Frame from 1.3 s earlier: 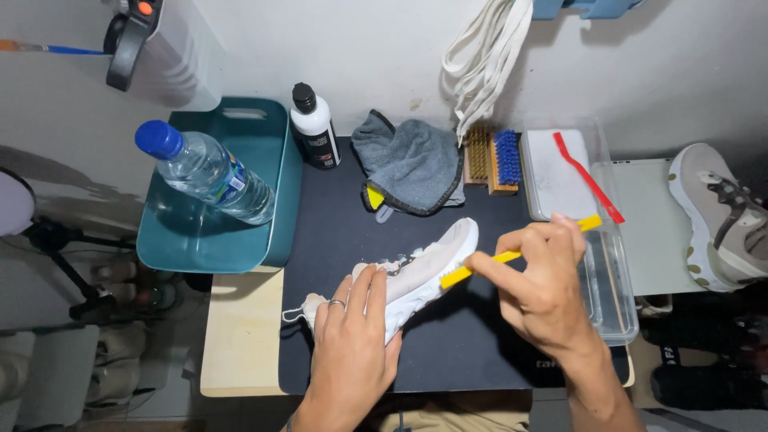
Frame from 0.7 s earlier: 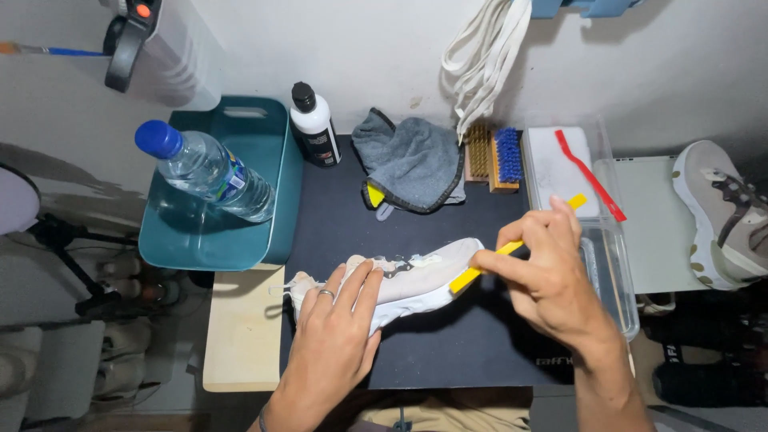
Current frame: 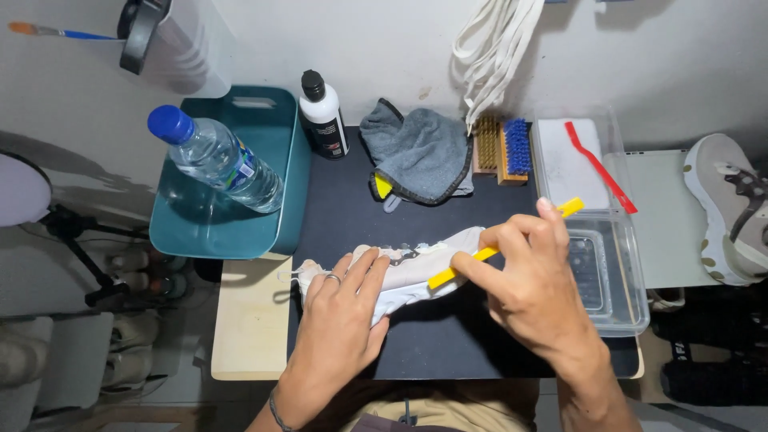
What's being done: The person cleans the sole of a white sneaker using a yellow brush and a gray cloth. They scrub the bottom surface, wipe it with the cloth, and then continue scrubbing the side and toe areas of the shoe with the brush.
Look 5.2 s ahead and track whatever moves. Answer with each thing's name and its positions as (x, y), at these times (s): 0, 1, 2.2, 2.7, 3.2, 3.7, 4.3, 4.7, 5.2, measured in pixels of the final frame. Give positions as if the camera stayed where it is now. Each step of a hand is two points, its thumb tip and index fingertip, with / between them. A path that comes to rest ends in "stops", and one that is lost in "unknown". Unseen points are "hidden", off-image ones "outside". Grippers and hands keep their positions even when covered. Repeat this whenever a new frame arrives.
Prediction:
yellow toothbrush-style brush: (502, 246) (514, 243) (526, 198) (523, 201) (517, 204) (520, 201) (521, 200) (517, 202) (511, 200)
right hand: (505, 263)/(461, 259) (517, 264)/(475, 256) (512, 212)/(495, 224) (518, 217)/(491, 224) (526, 226)/(483, 223) (513, 215)/(485, 223) (511, 213)/(489, 220) (508, 214)/(485, 220) (524, 216)/(478, 221)

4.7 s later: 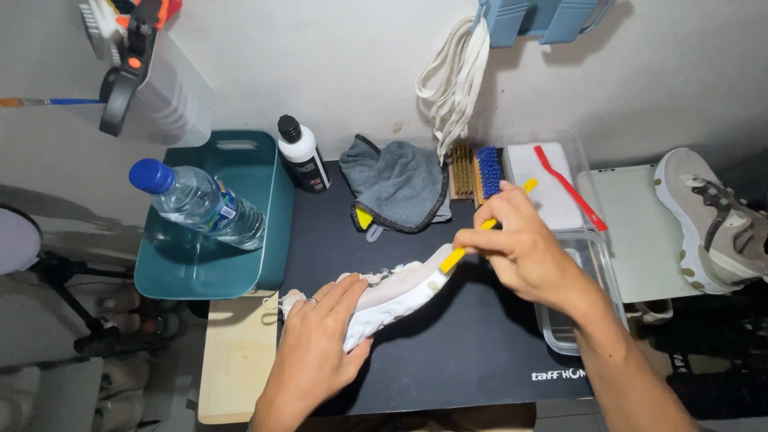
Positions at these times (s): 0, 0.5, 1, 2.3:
right hand: (479, 238)/(459, 245) (496, 238)/(452, 246) (483, 232)/(459, 239) (478, 240)/(453, 251)

